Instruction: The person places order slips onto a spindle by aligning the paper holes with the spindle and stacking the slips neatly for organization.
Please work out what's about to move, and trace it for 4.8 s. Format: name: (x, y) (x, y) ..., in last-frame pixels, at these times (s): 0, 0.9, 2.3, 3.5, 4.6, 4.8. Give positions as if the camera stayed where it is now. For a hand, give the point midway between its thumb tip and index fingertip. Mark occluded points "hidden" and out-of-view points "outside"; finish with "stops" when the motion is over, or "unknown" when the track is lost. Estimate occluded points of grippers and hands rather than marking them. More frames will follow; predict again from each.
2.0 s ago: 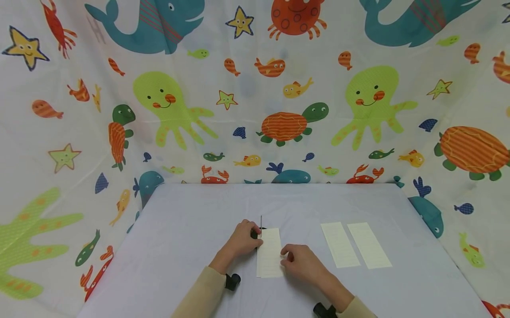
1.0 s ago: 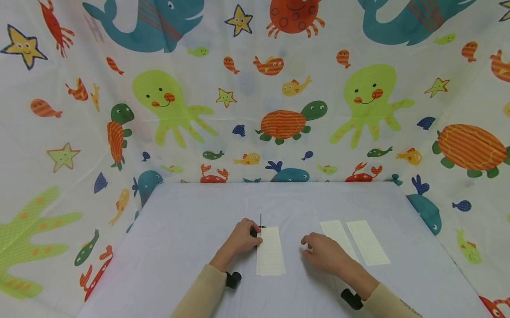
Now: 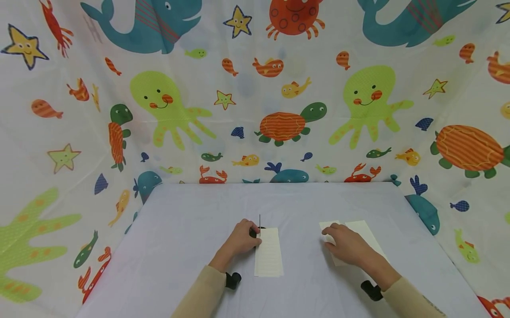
right hand: (321, 243) (334, 241) (336, 243) (338, 243) (328, 240) (325, 239)

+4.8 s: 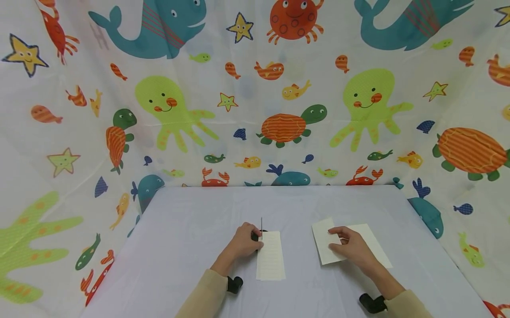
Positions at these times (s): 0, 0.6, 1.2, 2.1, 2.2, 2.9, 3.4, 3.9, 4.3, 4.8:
cream lined paper slip: (328, 241) (313, 235) (302, 232) (291, 228) (288, 227) (277, 229) (272, 231) stops
left hand: (257, 242) (256, 241) (256, 241) (253, 226) (253, 221) (254, 209) stops
right hand: (325, 240) (312, 233) (302, 230) (291, 226) (288, 225) (276, 226) (272, 228) (272, 231) stops

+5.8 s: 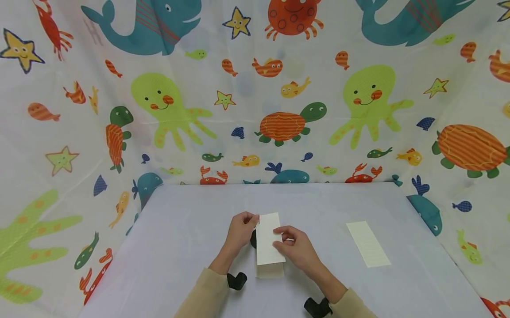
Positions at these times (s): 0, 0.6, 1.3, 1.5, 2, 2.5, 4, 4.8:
cream lined paper slip: (269, 238) (269, 243) (269, 251) stops
left hand: (254, 219) (254, 222) (254, 229) (254, 231) (253, 232) (256, 238) stops
right hand: (269, 239) (269, 248) (271, 260) (272, 262) (272, 263) (272, 264) (295, 265) (319, 254)

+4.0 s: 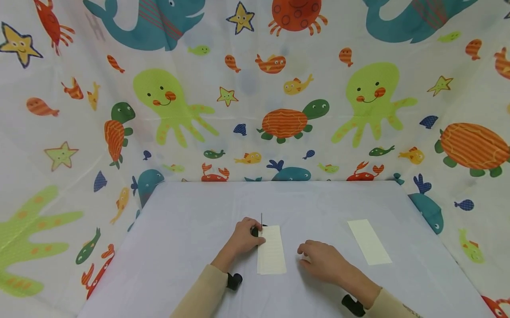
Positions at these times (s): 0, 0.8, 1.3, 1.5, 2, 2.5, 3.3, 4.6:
right hand: (297, 262) (321, 252) (332, 246) (335, 244) (347, 236) (360, 235) (364, 238) (364, 235)

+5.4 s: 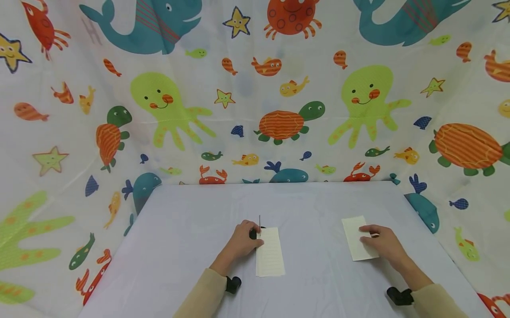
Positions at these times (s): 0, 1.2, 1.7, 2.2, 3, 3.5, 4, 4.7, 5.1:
cream lined paper slip: (359, 238) (330, 235) (321, 233) (313, 234) (303, 231) (290, 226) (282, 226) (269, 228) (267, 229)
left hand: (257, 238) (257, 238) (256, 238) (257, 238) (256, 239) (254, 235) (250, 218) (251, 206) (252, 206)
right hand: (359, 235) (329, 235) (320, 234) (312, 231) (299, 226) (290, 224) (282, 223) (270, 225) (267, 226)

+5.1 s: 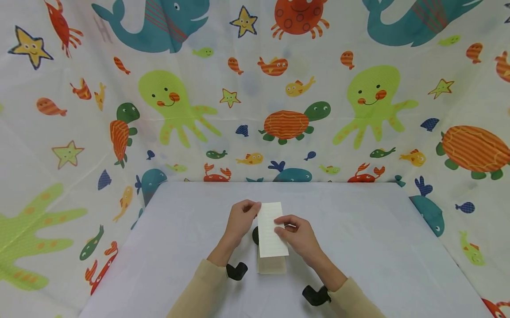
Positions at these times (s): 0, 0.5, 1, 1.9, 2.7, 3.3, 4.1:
cream lined paper slip: (273, 230) (272, 229) (272, 228) (273, 227) (272, 227) (271, 232) (269, 245)
left hand: (256, 205) (256, 206) (257, 205) (257, 205) (258, 206) (256, 213) (256, 225)
right hand: (271, 226) (271, 226) (272, 225) (272, 225) (271, 225) (270, 231) (271, 248)

